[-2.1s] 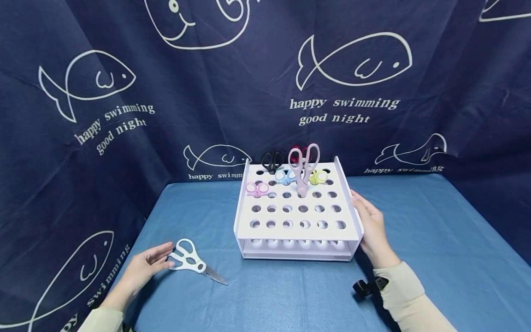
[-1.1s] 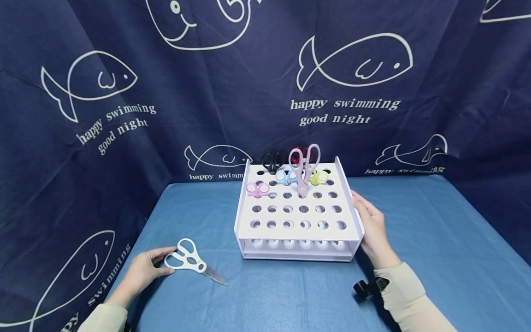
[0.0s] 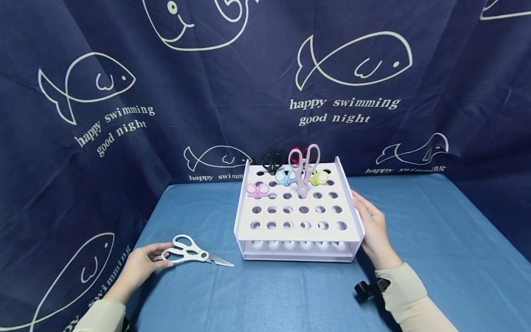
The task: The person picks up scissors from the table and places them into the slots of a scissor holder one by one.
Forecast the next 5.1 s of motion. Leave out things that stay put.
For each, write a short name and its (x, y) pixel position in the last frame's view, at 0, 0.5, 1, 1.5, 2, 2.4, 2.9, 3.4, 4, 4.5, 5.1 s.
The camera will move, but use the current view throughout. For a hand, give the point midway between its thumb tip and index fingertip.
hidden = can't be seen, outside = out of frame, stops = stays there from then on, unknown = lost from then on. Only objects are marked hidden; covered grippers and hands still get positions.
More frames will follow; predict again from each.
large white-handled scissors: (197, 255) (197, 251) (200, 246) (203, 235) (206, 230) (205, 221) (205, 199) (202, 179) (203, 154) (222, 150) (252, 161)
left hand: (175, 256) (172, 249) (174, 240) (179, 222) (183, 211) (184, 202) (182, 178) (181, 153) (175, 127) (196, 117) (230, 123)

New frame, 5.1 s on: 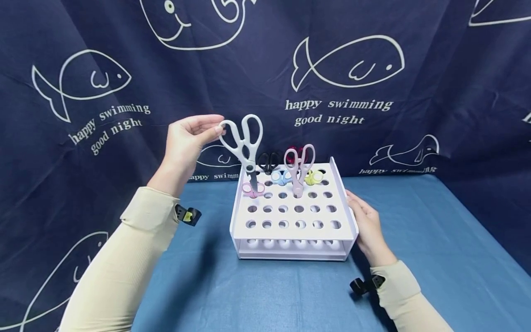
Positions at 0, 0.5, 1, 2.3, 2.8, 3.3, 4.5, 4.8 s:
large white-handled scissors: (248, 160) (266, 167) (277, 170) (280, 182) (280, 186) (282, 190) (283, 198) (283, 198)
left hand: (226, 122) (247, 128) (260, 132) (266, 145) (267, 152) (270, 159) (273, 169) (274, 171)

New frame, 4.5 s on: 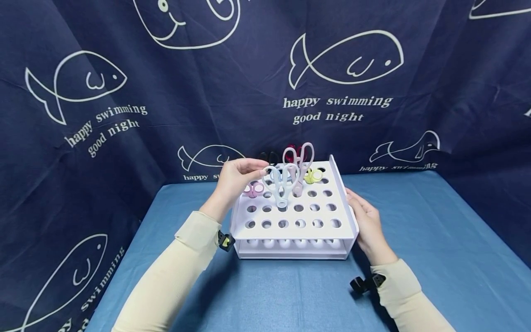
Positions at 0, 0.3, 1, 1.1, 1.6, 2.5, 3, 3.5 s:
left hand: (271, 169) (272, 170) (273, 172) (273, 172) (274, 173) (267, 168) (254, 168) unknown

